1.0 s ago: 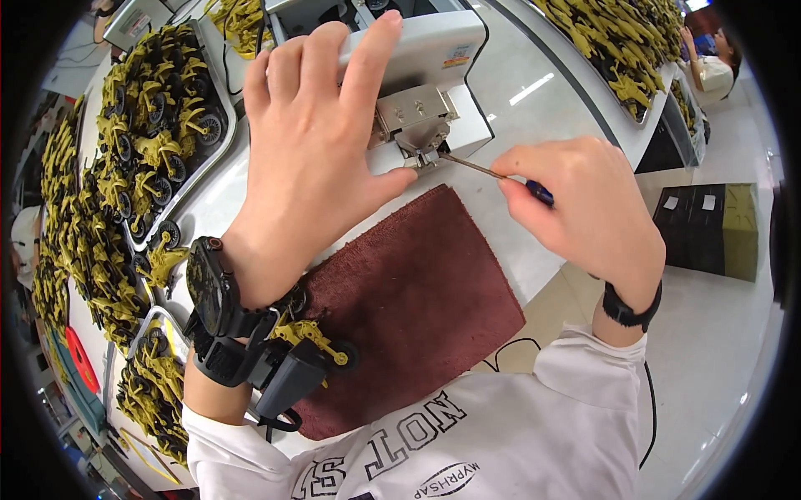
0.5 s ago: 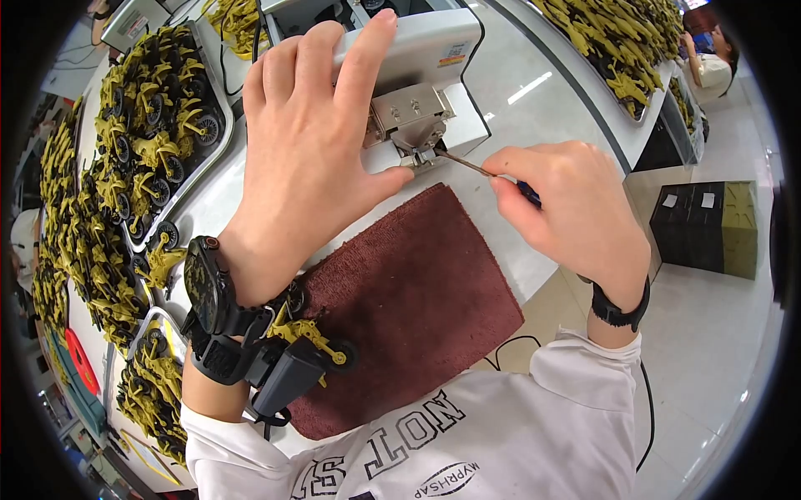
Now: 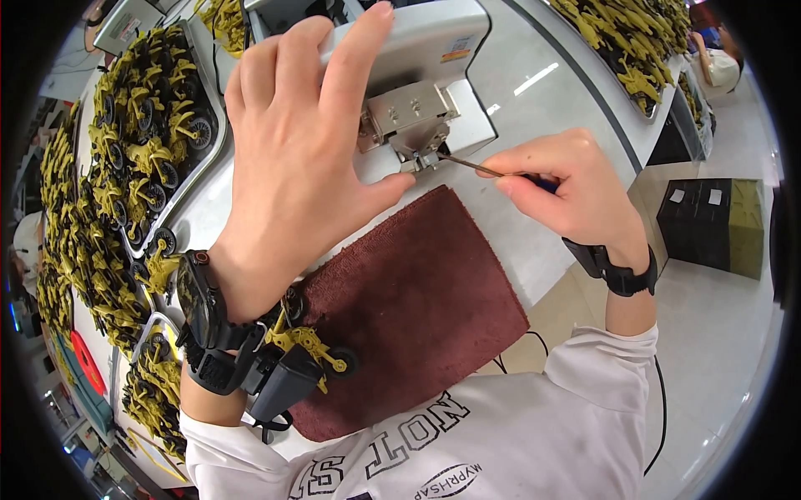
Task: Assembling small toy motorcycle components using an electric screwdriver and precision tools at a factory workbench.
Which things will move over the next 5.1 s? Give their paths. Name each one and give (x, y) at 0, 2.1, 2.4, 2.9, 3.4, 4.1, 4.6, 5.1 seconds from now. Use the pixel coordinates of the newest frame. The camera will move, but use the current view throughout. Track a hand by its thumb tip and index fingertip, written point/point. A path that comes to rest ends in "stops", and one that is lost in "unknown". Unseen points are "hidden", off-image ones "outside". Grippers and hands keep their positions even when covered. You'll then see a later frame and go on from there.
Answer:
small blue-handled screwdriver: (503, 174) (453, 193) (450, 186) (441, 169) hidden hidden hidden hidden
right hand: (511, 178)/(501, 177) (474, 225)/(471, 196) (484, 231)/(479, 203) (477, 196)/(484, 191) (458, 151)/(458, 151) (396, 150)/(395, 130) (351, 207)/(336, 184) (107, 302)/(95, 287)

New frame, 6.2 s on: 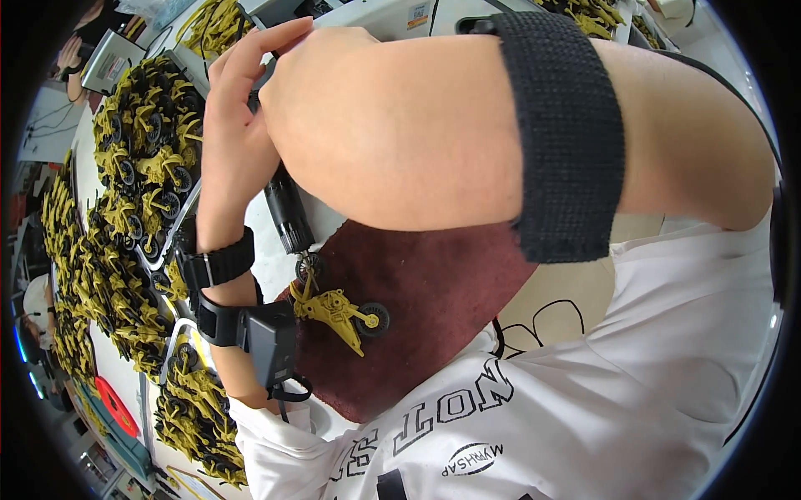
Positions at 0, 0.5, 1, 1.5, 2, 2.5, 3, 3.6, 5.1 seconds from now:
black electric screwdriver: (283, 197) (283, 197) (283, 197) (283, 197) (283, 197) (248, 189) (179, 300) (354, 198) (305, 443)
yellow toy motorcycle: (332, 309) (332, 309) (332, 309) (332, 309) (332, 309) (337, 308) (338, 307) (341, 308) (352, 292)
left hand: (298, 81)/(305, 27) (261, 96)/(280, 34) (254, 103)/(288, 35) (265, 96)/(286, 31) (309, 389)/(258, 338) (379, 332)/(297, 291) (379, 334)/(306, 292) (380, 342)/(310, 295) (390, 336)/(324, 285)
right hand: (387, 55)/(312, 68) (421, 167)/(398, 154) (411, 87)/(413, 79) (427, 107)/(370, 85) (417, 261)/(400, 232) (253, 213)/(268, 153) (296, 366)/(246, 272) (462, 261)/(382, 117) (400, 434)/(346, 307)

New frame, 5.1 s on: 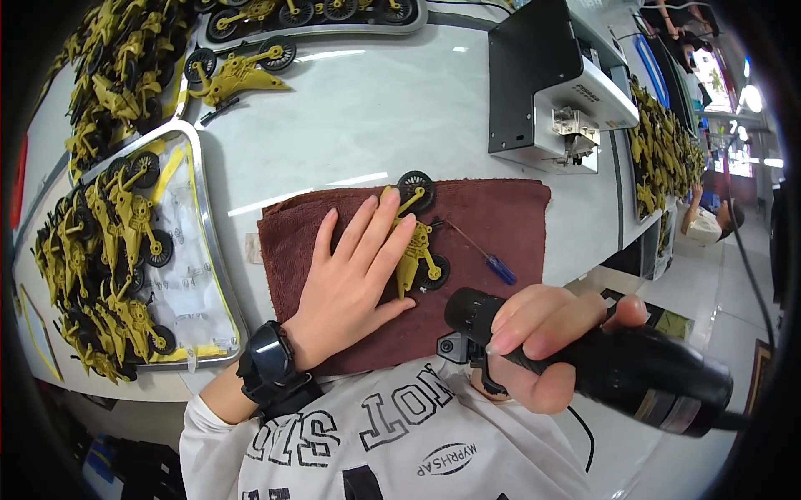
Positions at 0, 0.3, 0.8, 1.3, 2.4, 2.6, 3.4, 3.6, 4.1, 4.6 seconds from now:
black electric screwdriver: (598, 360) (562, 378) (580, 358) (585, 342) (709, 238) (697, 164) (626, 295) (608, 264) (599, 249) (676, 274)
left hand: (398, 305)/(411, 218) (400, 296)/(420, 222) (411, 305)/(421, 228) (414, 294)/(429, 225) (404, 300)/(429, 231) (400, 296)/(432, 231) (414, 297)/(428, 208) (413, 299)/(428, 210) (413, 298)/(425, 211) (407, 297)/(434, 232)
right hand: (543, 392)/(634, 267) (499, 389)/(599, 298) (519, 373)/(607, 269) (522, 356)/(610, 259) (732, 221)/(745, 190) (695, 128)/(712, 116) (573, 318)/(659, 199) (544, 260)/(615, 171) (512, 248)/(593, 179) (698, 280)/(730, 233)

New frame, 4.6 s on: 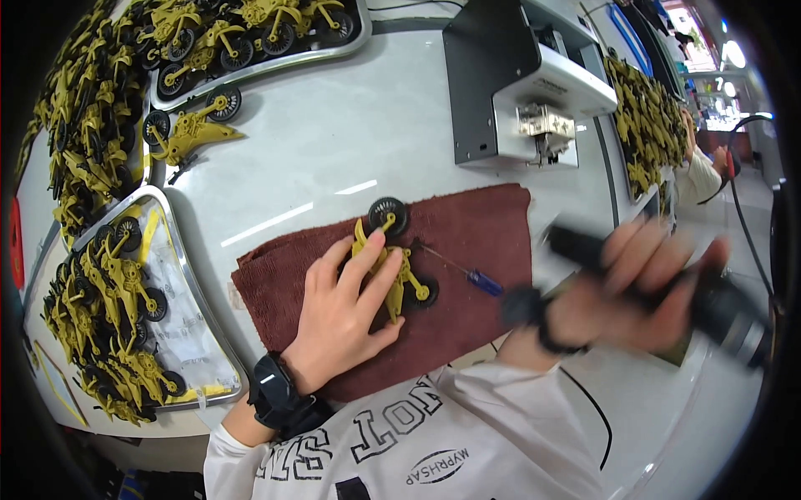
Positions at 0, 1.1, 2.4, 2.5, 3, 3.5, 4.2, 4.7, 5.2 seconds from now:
small blue-handled screwdriver: (466, 272) (466, 272) (466, 272) (466, 272) (466, 272) (466, 272) (457, 282) (436, 304) (642, 208)
black electric screwdriver: (657, 285) (622, 254) (467, 236) stops
yellow toy motorcycle: (394, 262) (382, 268) (380, 269) (367, 292) (376, 323) (365, 351) (355, 327) (339, 329) (338, 322)
left hand: (388, 319)/(401, 257) (329, 280)/(324, 244) (328, 299)/(309, 262) (350, 314)/(316, 247) (377, 349)/(369, 317) (367, 382)/(359, 352) (367, 339)/(340, 325) (353, 342)/(330, 326) (347, 331)/(330, 324)
right hand: (684, 289)/(722, 229) (636, 244)/(653, 170) (374, 281)/(364, 228) (363, 313)/(351, 253) (364, 348)/(369, 297) (389, 365)/(393, 321) (460, 296)/(456, 265) (438, 312)/(430, 284) (627, 215)/(640, 206)

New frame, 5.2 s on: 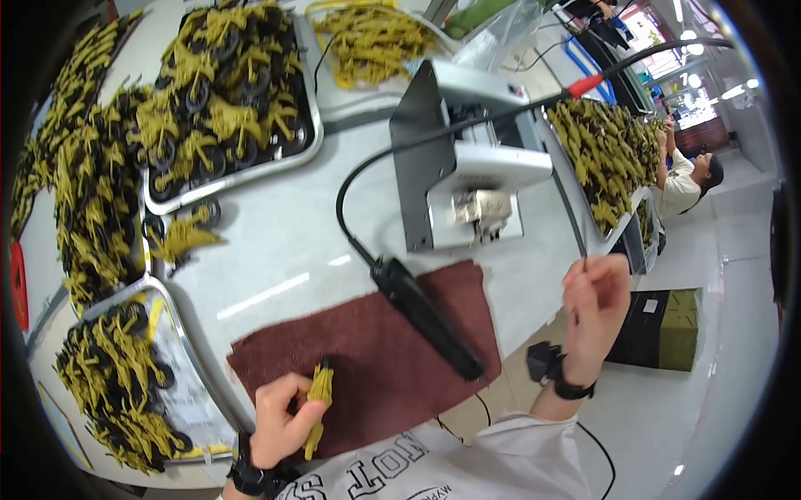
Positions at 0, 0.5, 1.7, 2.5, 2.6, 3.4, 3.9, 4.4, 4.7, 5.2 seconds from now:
small blue-handled screwdriver: (584, 272) (602, 132) (499, 124) (506, 113) (501, 102) (494, 105) (521, 94) (505, 118) (520, 104) (556, 110)
left hand: (326, 403)/(312, 397) (303, 410)/(297, 416) (291, 395)/(295, 400) (291, 395)/(295, 402) (289, 396)/(293, 403) (289, 396)/(294, 404) (293, 393)/(297, 399) (291, 394)/(294, 402) stops
right hand: (569, 282)/(584, 269) (621, 145)/(583, 120) (472, 146)/(489, 137) (468, 133)/(489, 139) (463, 122)/(481, 132) (464, 125)/(484, 131) (486, 111)/(505, 122) (467, 138)/(482, 134) (478, 123)/(489, 132) (546, 87)/(531, 102)

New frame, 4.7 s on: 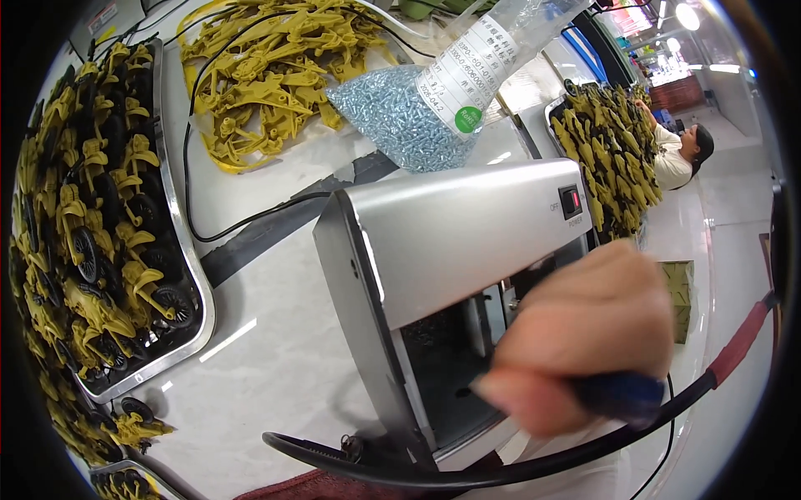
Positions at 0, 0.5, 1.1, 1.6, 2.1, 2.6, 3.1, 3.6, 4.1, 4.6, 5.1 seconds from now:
small blue-handled screwdriver: (591, 387) (640, 301) (605, 296) (550, 317) (521, 331) (598, 345) (541, 466) (479, 442) (466, 421) (452, 403) (459, 414)
right hand: (481, 369)/(500, 361) (652, 288)/(577, 213) (600, 316)/(618, 272) (496, 351)/(542, 316) (494, 330)/(544, 297) (571, 316)/(575, 296) (544, 483)/(531, 466) (478, 459)/(468, 438) (463, 441)/(455, 434) (448, 415)/(430, 411) (459, 435)/(441, 427)

